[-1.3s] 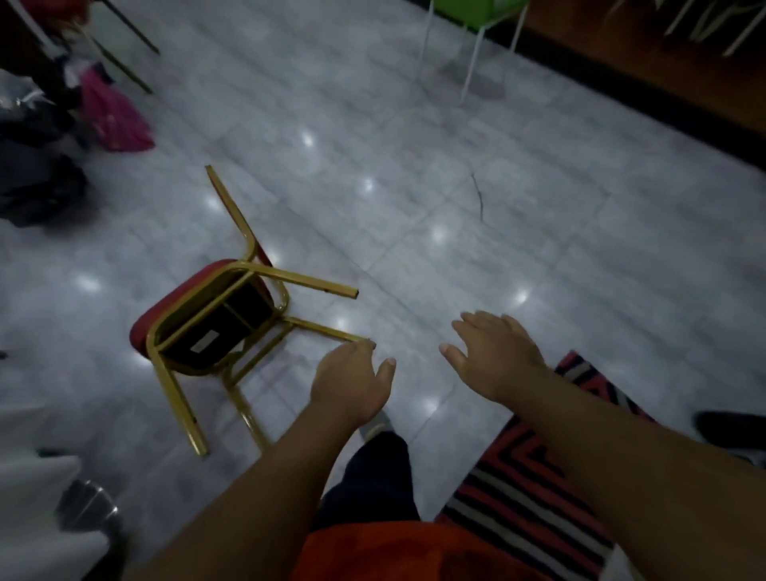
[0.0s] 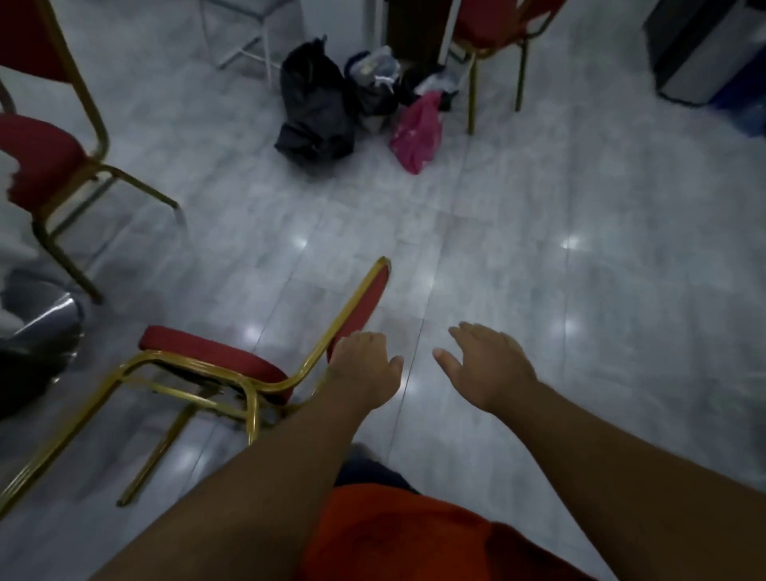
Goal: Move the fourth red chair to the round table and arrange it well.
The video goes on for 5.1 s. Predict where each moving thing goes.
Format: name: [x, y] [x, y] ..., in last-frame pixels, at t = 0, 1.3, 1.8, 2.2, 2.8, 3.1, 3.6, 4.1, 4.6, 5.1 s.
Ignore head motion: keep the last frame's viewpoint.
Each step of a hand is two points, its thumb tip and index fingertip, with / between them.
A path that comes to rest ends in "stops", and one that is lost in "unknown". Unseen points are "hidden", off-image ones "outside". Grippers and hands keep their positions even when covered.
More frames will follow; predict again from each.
red padded chair with gold frame: [245, 377] [267, 397] [256, 390] [239, 406] [186, 463] [180, 506] [159, 561] outside outside [145, 457]
left hand: [400, 354]/[379, 344] [369, 291]/[357, 294] [370, 284]/[360, 283] [349, 295]/[340, 298] [300, 355]/[280, 343] [288, 483]/[254, 463] [333, 471]/[272, 496] outside outside [170, 569]/outside
right hand: [438, 346]/[453, 322] [380, 283]/[370, 280] [375, 268]/[365, 268] [374, 267]/[369, 267] [305, 335]/[287, 326] [308, 429]/[272, 431] [330, 419]/[291, 401] outside/[290, 580] outside [159, 543]/[176, 486]

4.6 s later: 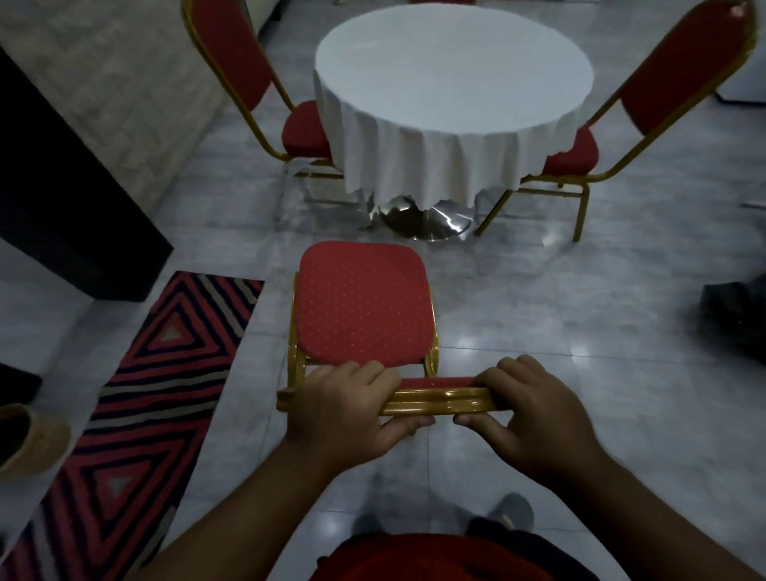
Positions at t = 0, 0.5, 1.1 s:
red padded chair with gold frame: [365, 335] [456, 270] [484, 191]
left hand: [431, 413]/[388, 392] [472, 342]/[437, 324] [491, 221]/[467, 241]
right hand: [456, 413]/[472, 396] [494, 329]/[507, 326] [525, 235]/[528, 246]

